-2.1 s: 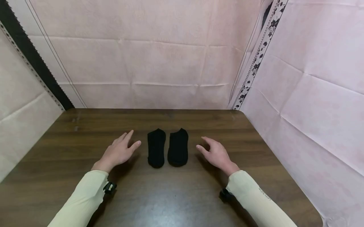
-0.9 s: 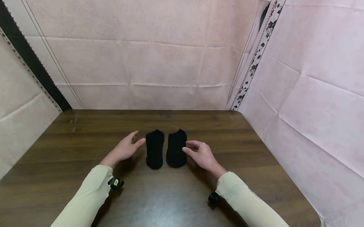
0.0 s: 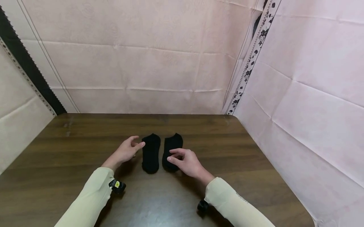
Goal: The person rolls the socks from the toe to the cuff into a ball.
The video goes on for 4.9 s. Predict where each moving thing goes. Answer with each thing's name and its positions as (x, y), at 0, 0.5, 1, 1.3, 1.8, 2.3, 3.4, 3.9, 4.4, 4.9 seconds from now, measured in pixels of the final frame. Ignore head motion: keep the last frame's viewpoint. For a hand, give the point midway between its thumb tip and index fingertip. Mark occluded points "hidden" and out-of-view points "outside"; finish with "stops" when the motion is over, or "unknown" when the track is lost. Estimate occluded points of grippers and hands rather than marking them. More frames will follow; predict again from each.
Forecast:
left hand: (141, 140) (142, 140) (143, 139) (144, 139) (144, 140) (145, 140) (144, 142) (143, 140) (144, 137) (147, 133)
right hand: (168, 156) (160, 160) (154, 164) (152, 165) (151, 168) (152, 170) (153, 172) (152, 172) (154, 170) (157, 166)

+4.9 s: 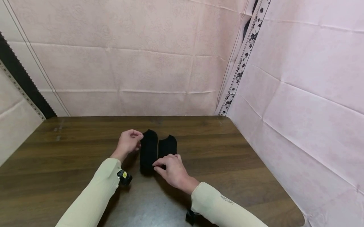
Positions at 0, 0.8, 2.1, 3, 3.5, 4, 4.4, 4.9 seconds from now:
black ankle sock: (149, 151) (154, 150) (168, 151) stops
left hand: (141, 135) (146, 134) (158, 137) (162, 136) (162, 136) (162, 138) stops
right hand: (152, 168) (157, 167) (170, 168) (171, 170) (169, 169) stops

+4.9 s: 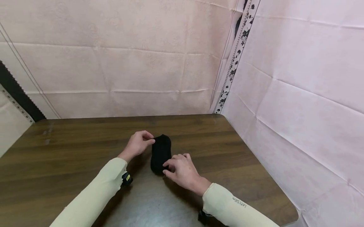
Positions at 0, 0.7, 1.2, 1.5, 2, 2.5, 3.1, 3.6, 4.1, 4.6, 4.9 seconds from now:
left hand: (152, 139) (158, 164) (158, 172) (157, 173) (154, 173) (154, 171) (154, 170) (155, 168) stops

